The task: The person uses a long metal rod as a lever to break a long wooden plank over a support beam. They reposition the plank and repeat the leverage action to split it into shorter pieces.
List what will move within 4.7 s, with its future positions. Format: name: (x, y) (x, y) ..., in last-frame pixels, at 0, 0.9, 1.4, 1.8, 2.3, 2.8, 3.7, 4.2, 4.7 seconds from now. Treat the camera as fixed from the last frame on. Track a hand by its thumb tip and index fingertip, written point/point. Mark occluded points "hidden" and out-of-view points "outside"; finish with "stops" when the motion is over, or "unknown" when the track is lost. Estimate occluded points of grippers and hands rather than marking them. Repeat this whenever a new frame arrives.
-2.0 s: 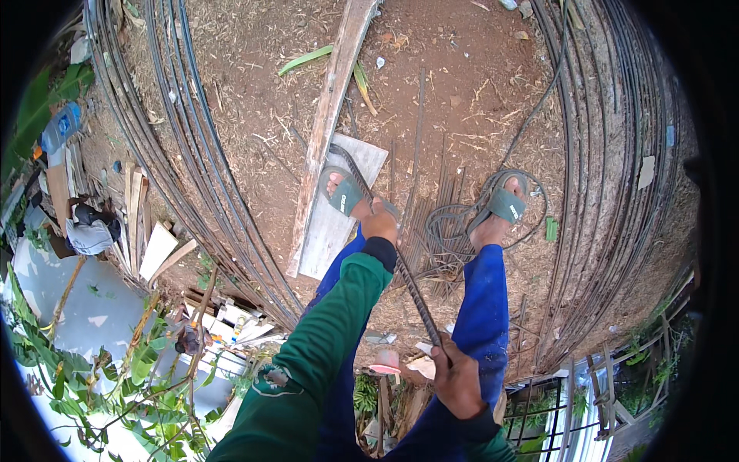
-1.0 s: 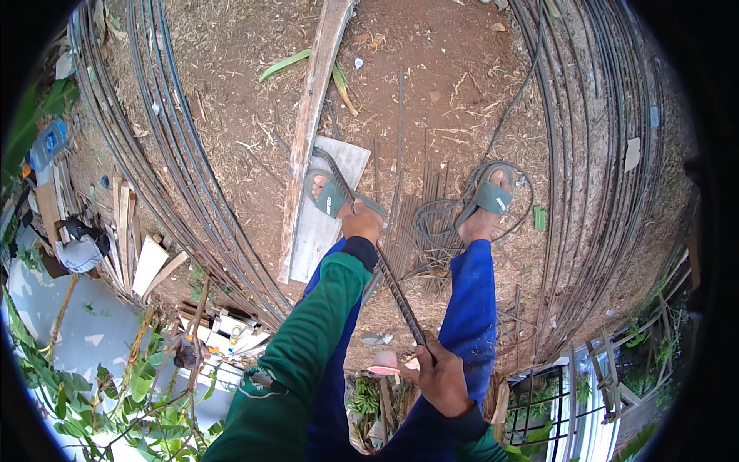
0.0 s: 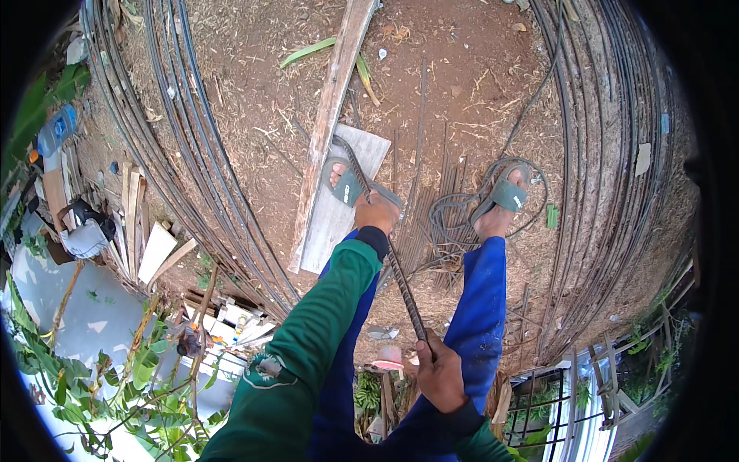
ribbed metal crowbar: (391, 255) (390, 254) (446, 221) (406, 248) (444, 221) (438, 240) (411, 258) (445, 217) (409, 262)
left hand: (373, 191)/(379, 207) (374, 192)/(371, 199) (403, 170)/(413, 190) (378, 186)/(383, 198) (403, 173)/(411, 190) (389, 175)/(395, 192) (385, 185)/(386, 199) (400, 176)/(407, 190) (375, 188)/(379, 200)
right hand: (420, 344)/(426, 332) (417, 346)/(419, 337) (503, 275)/(503, 274) (448, 329)/(449, 319) (502, 272)/(502, 272) (484, 297)/(491, 296) (453, 322)/(457, 323) (501, 258)/(501, 257) (444, 326)/(448, 329)

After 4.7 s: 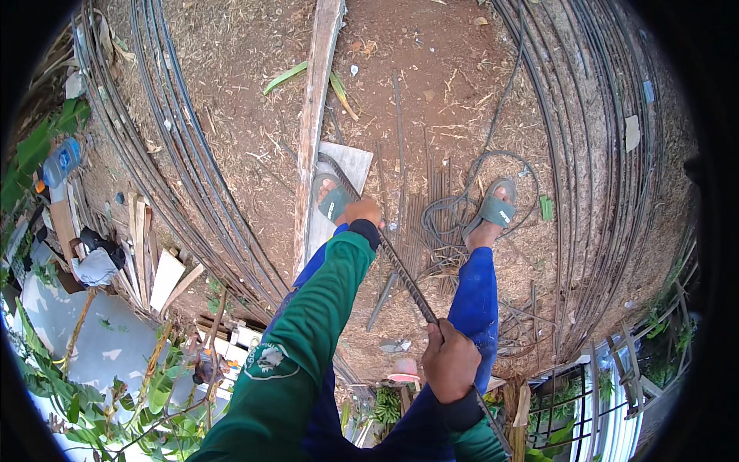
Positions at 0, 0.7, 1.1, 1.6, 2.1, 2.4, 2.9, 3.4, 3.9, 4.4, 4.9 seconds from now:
ribbed metal crowbar: (401, 268) (428, 230) (420, 251) (438, 214) (415, 257) (405, 269) (432, 222) (435, 218) (442, 207) (422, 251) (415, 257)
left hand: (365, 200)/(370, 212) (384, 191)/(387, 201) (366, 187)/(363, 199) (393, 181)/(399, 192) (375, 191)/(378, 196) (375, 199)/(380, 205) (389, 183)/(394, 194) (391, 183)/(396, 193) (394, 181)/(401, 190) (378, 188)/(382, 192) (382, 201)/(385, 207)
right hand: (435, 326)/(440, 329) (487, 270)/(489, 274) (463, 306)/(469, 301) (503, 257)/(505, 253) (456, 317)/(461, 308) (434, 332)/(440, 321) (493, 266)/(499, 269) (495, 256)/(503, 260) (497, 234)/(504, 242) (467, 307)/(472, 306) (457, 312)/(459, 314)

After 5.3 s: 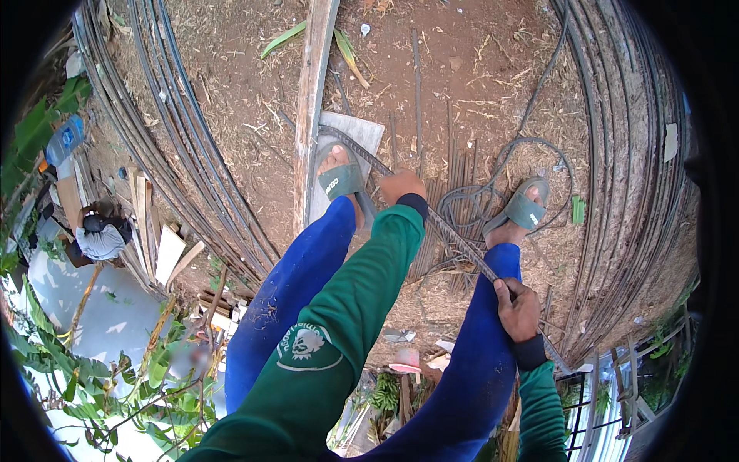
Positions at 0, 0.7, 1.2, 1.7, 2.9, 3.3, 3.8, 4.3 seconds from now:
ribbed metal crowbar: (446, 229) (447, 216) (457, 205) (441, 215) (199, 162) (90, 168) (360, 196) (437, 217)
left hand: (400, 174)/(402, 182) (401, 166)/(402, 179) (407, 161)/(413, 174) (394, 156)/(406, 170) (271, 131)/(269, 131) (120, 138)/(143, 126) (393, 191)/(422, 238) (456, 205)/(467, 237)
right hand: (498, 283)/(500, 290) (506, 272)/(515, 285) (518, 253)/(530, 266) (504, 282)/(516, 295) (102, 222)/(86, 206) (80, 237)/(69, 218) (537, 357)/(562, 364) (526, 365)/(537, 373)

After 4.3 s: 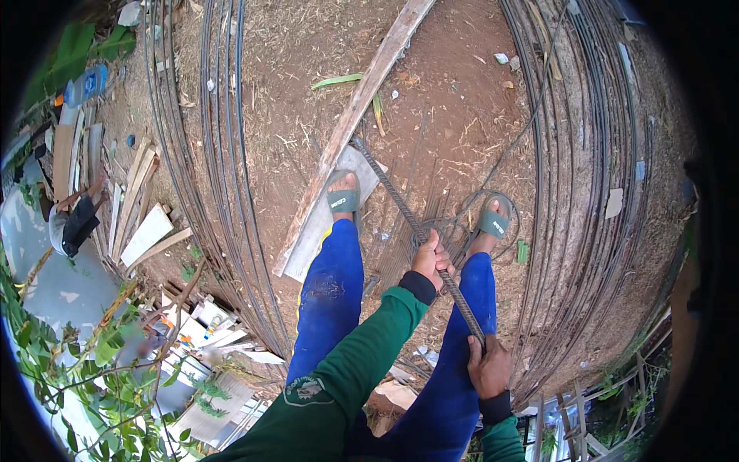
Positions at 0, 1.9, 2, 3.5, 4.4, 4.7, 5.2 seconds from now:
ribbed metal crowbar: (418, 231) (366, 237) (365, 237) (410, 221) (322, 229) (315, 186) (341, 144)
left hand: (431, 227)/(435, 249) (370, 210)/(372, 227) (368, 210)/(370, 227) (422, 220)/(433, 237) (342, 188)/(359, 201) (354, 159)/(368, 170) (378, 123)/(397, 126)
right hand: (474, 339)/(483, 348) (383, 304)/(389, 314) (379, 306)/(385, 315) (466, 289)/(479, 299) (274, 302)/(304, 294) (261, 251)/(280, 238) (363, 143)/(374, 136)

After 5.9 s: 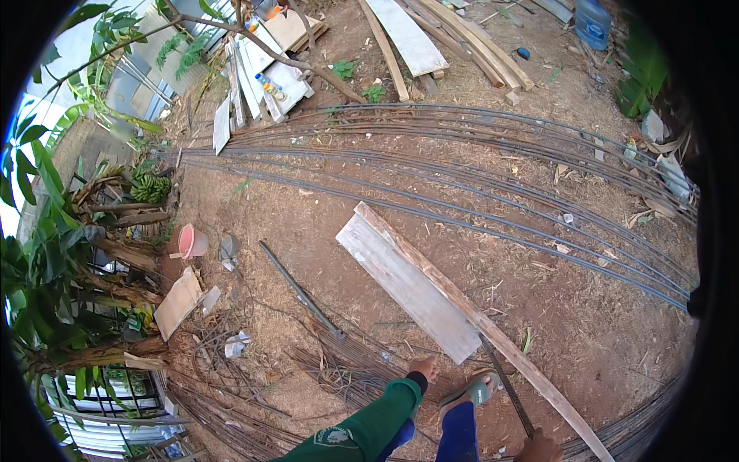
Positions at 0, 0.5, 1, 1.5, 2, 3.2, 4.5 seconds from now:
ribbed metal crowbar: (509, 390) (526, 382) (504, 406) (490, 402) (523, 399) (507, 431) (593, 312)
long wooden beam: (499, 340) (499, 340) (486, 319) (482, 314) (505, 346) (502, 341) (486, 317)
short wide grey plank: (406, 286) (409, 288) (411, 284) (413, 284) (411, 283) (422, 283) (404, 254)
left hand: (431, 359)/(433, 357) (448, 319)/(428, 330) (439, 307)/(425, 318) (439, 305)/(430, 309) (453, 301)/(447, 297) (458, 294)/(455, 295) (472, 300)/(458, 303)
right hand: (528, 442)/(534, 438) (554, 418)/(563, 401) (530, 439)/(538, 425) (510, 434)/(518, 432) outside outside (567, 300)/(561, 304)

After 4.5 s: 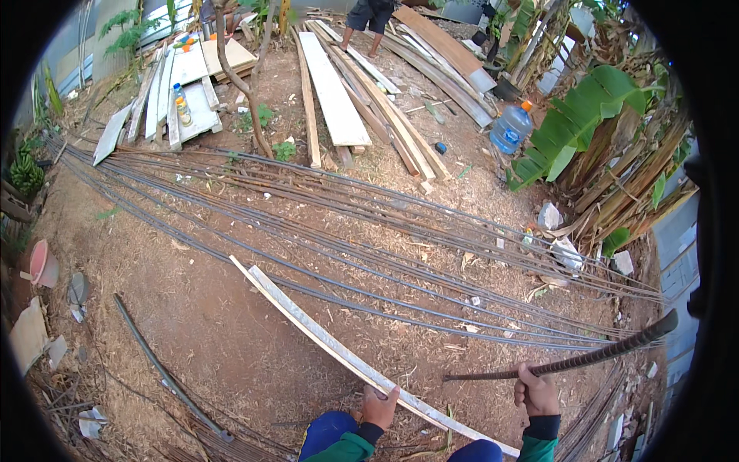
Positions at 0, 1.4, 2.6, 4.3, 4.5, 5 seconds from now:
ribbed metal crowbar: (554, 367) (565, 411) (604, 435) (567, 456) (553, 443) outside
long wooden beam: (413, 404) (433, 416) (436, 416) (427, 408) (418, 405) (419, 402)
short wide grey plank: (327, 346) (337, 376) (341, 372) (338, 360) (337, 364) (329, 360)
left hand: (398, 390)/(380, 394) (397, 412)/(389, 409) (396, 393)/(389, 389) (350, 360)/(338, 362) (353, 365)/(324, 369) (350, 372)/(344, 371)
right hand: (525, 366)/(517, 372) (545, 399)/(541, 399) (654, 392)/(646, 387) unknown

